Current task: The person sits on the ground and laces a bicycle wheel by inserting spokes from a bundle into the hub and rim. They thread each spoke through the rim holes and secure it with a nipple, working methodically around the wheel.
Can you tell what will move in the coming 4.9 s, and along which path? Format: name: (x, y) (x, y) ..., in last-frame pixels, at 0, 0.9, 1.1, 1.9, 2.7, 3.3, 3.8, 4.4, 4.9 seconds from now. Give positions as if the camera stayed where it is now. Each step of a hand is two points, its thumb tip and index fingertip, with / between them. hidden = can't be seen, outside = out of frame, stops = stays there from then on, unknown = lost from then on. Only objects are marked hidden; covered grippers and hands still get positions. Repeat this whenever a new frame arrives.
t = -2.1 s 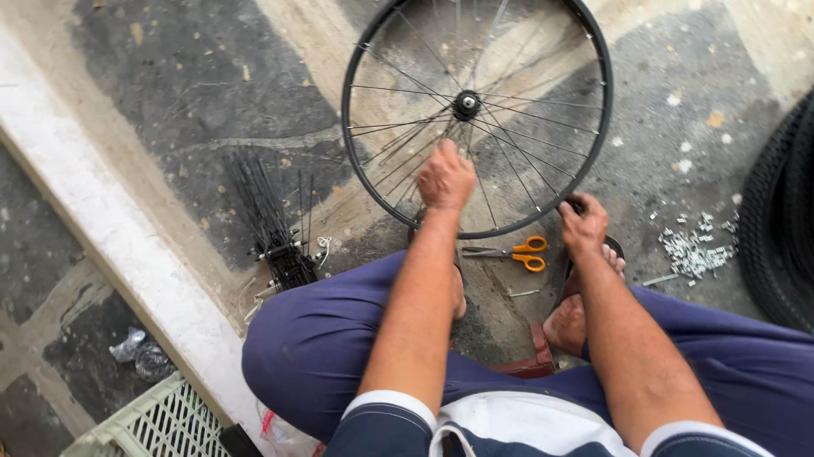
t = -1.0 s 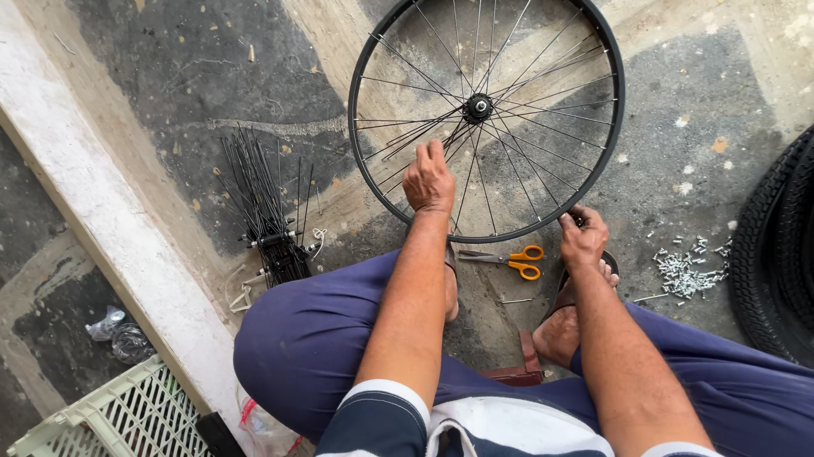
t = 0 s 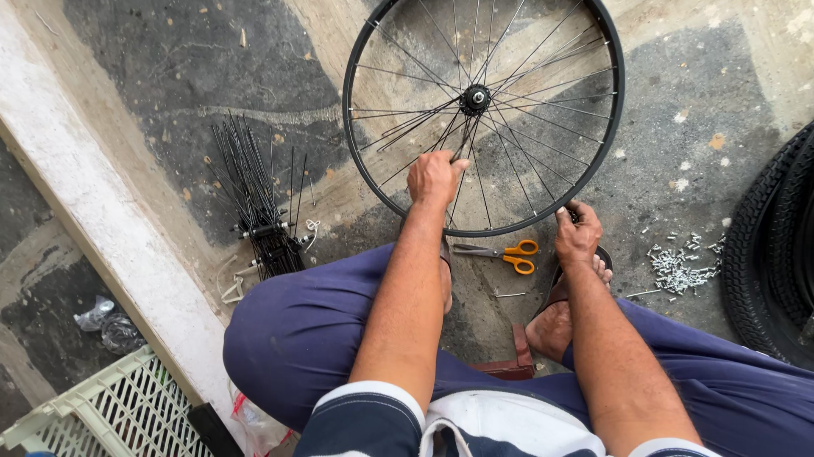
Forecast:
black spoked bicycle wheel: (483, 102) (482, 99) (481, 99) (477, 99) (500, 101) (505, 103) (503, 103) stops
left hand: (464, 167)/(451, 177) (459, 176)/(457, 171) (474, 187)/(469, 183) (518, 209)/(505, 202) (562, 206)/(551, 200) (567, 206)/(556, 202) (563, 206)/(556, 203) (577, 203)/(573, 204) (557, 223)/(555, 216)
right hand: (560, 207)/(566, 202) (557, 211)/(560, 205) (559, 209)/(565, 202) (564, 207)/(564, 197) (576, 232)/(577, 226) (569, 230)/(573, 224) (570, 230)/(575, 223) (569, 229)/(576, 221) (560, 228)/(571, 222)

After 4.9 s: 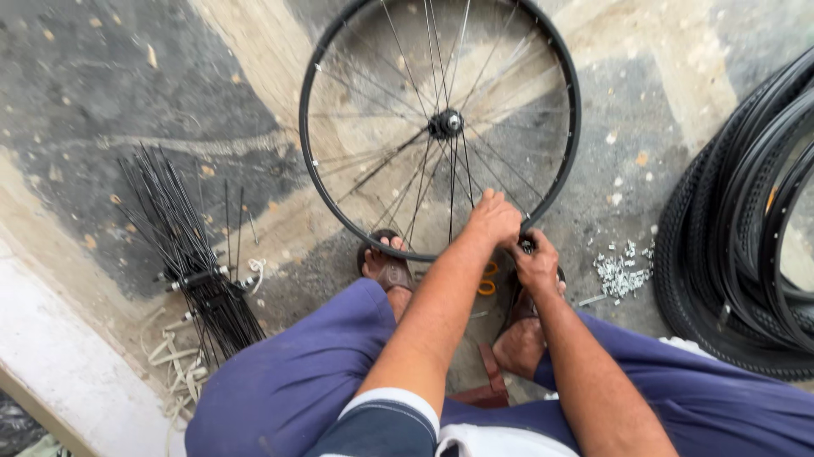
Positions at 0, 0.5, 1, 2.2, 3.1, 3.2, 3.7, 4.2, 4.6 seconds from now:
left hand: (509, 238)/(506, 231) (506, 234)/(500, 227) (508, 235)/(508, 228) (505, 233)/(510, 228) (502, 219)/(504, 223) (502, 219)/(504, 223) (508, 230)/(509, 226) (516, 224)/(513, 220) (515, 222)/(511, 216)
right hand: (511, 242)/(520, 235) (509, 244)/(521, 239) (509, 244)/(518, 237) (510, 237)/(515, 231) (513, 237)/(515, 229) (511, 236)/(514, 230) (510, 235)/(520, 226) (512, 228)/(523, 218) (518, 221)/(519, 212)

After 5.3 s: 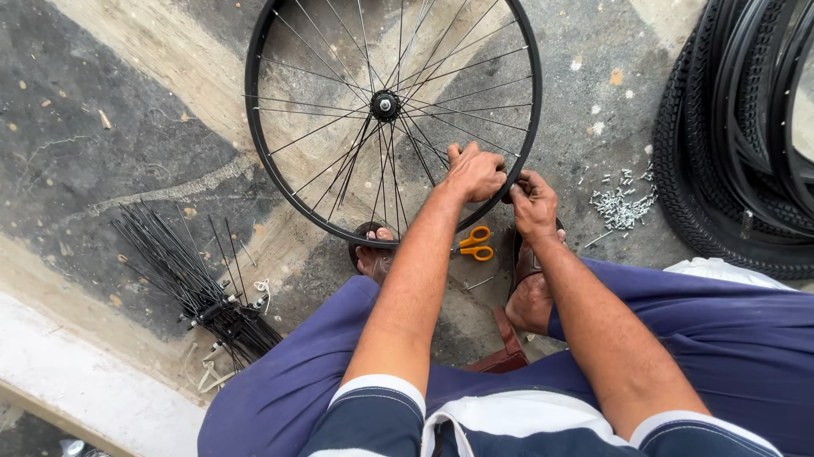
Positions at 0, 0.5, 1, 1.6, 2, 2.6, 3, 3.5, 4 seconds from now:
black spoked bicycle wheel: (392, 104) (391, 104) (391, 101) (390, 96) (350, 132) (333, 161) stops
left hand: (503, 180)/(500, 177) (506, 186)/(502, 176) (494, 161)/(492, 157) (455, 186)/(445, 188) (455, 188)/(440, 187) (457, 176)/(448, 176) (464, 182)/(455, 180) stops
right hand: (511, 183)/(509, 174) (507, 183)/(509, 174) (505, 189)/(506, 177) (505, 173)/(501, 169) (492, 154)/(491, 149) (497, 183)/(498, 177) (485, 195)/(486, 186) (478, 192)/(478, 185) (476, 195)/(476, 188)

